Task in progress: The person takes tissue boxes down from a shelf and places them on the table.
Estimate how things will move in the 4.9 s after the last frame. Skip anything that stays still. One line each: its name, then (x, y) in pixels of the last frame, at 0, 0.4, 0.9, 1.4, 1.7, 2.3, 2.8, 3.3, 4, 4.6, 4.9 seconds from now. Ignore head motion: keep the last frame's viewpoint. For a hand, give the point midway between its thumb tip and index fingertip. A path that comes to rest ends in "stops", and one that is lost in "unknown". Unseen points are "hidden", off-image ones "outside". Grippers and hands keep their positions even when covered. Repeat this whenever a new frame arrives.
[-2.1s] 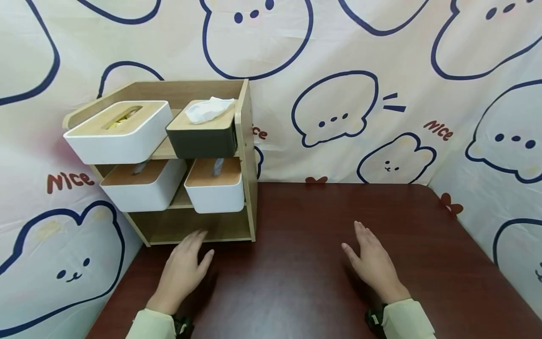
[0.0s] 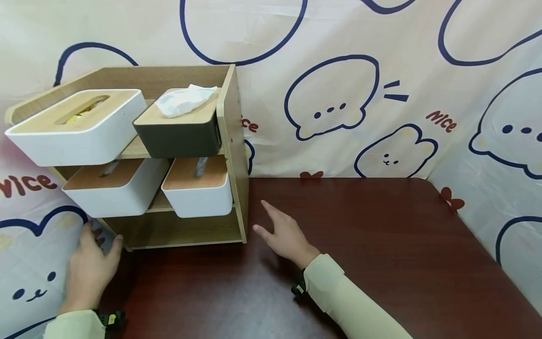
wooden shelf unit: (150, 160) (150, 160) (150, 160) (150, 161) (150, 161) (154, 160) (161, 161) (168, 162) (178, 163) (188, 163) (194, 164)
dark green tissue box with wooden lid: (180, 122) (180, 122) (180, 122) (180, 123) (180, 122) (185, 123) (192, 123) (203, 125) (217, 126) (227, 126) (235, 126)
left hand: (99, 230) (97, 226) (99, 226) (98, 225) (99, 226) (105, 225) (108, 226) (115, 224) (124, 224) (131, 224) (136, 223)
right hand: (252, 213) (241, 212) (231, 205) (234, 204) (234, 204) (237, 205) (242, 207) (250, 208) (256, 209) (264, 210) (269, 211)

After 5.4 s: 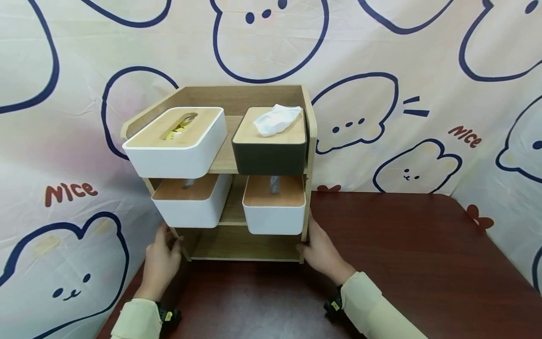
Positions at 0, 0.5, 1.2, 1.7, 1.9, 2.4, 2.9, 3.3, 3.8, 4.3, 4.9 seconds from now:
wooden shelf unit: (229, 174) (238, 174) (250, 174) (260, 174) (266, 174) (276, 174) (285, 174) (292, 173) (303, 174) (312, 174) (323, 172)
dark green tissue box with wooden lid: (270, 141) (280, 141) (296, 141) (309, 141) (314, 142) (326, 141) (336, 141) (344, 141) (355, 141) (365, 140) (376, 139)
left hand: (172, 231) (179, 230) (189, 229) (199, 229) (202, 229) (210, 230) (218, 229) (223, 229) (231, 229) (239, 227) (248, 226)
right hand: (296, 224) (303, 224) (311, 227) (320, 227) (323, 227) (332, 228) (338, 230) (345, 231) (353, 232) (360, 232) (370, 232)

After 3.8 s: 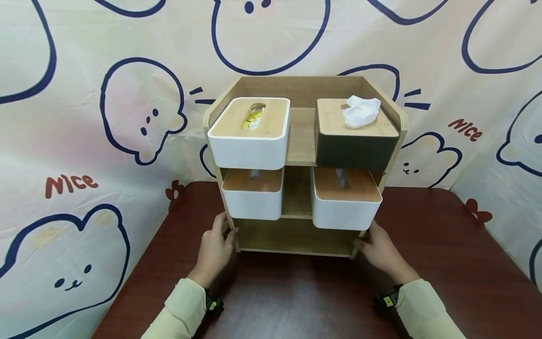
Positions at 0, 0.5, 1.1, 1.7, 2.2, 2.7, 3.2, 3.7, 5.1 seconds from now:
wooden shelf unit: (302, 167) (311, 167) (322, 165) (328, 164) stops
dark green tissue box with wooden lid: (355, 134) (365, 133) (376, 132) (383, 131) stops
left hand: (229, 221) (237, 220) (246, 219) (252, 216) stops
right hand: (351, 225) (359, 225) (368, 225) (373, 223) stops

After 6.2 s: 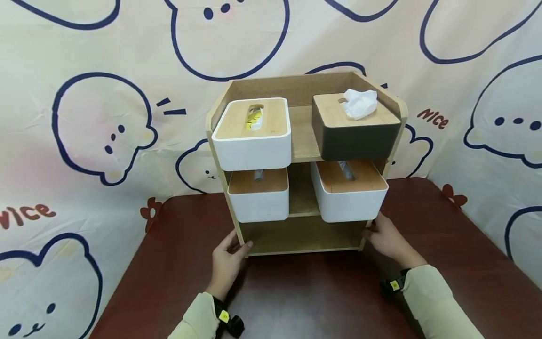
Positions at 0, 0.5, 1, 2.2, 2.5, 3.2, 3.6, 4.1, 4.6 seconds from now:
right hand: (358, 216) (358, 215) (357, 214) (400, 166) (400, 154) (393, 140) (387, 138) stops

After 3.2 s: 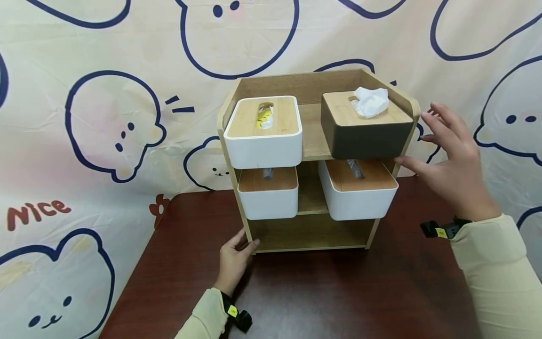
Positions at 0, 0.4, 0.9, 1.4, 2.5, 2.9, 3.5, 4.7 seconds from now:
dark green tissue box with wooden lid: (365, 123) (365, 123) (365, 123) (365, 124) (359, 126) (356, 127) (353, 128) (346, 129)
right hand: (404, 139) (398, 137) (396, 135) (394, 137) (388, 138) (386, 138) (382, 141) (374, 145)

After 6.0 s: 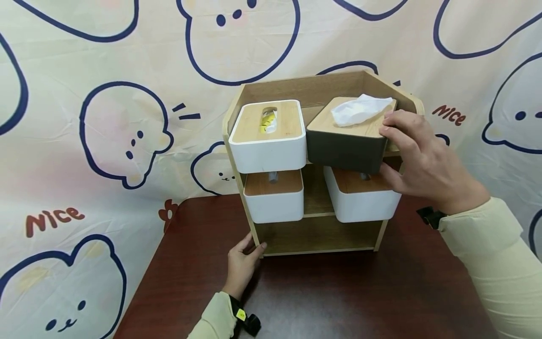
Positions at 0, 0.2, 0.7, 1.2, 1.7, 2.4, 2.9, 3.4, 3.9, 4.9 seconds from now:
dark green tissue box with wooden lid: (351, 134) (352, 132) (354, 127) (357, 122) (357, 117) (360, 107) (363, 97) (381, 88) (407, 86) (454, 74)
right hand: (376, 146) (377, 146) (379, 142) (386, 134) (386, 129) (387, 120) (386, 115) (396, 109) (407, 103) (437, 89)

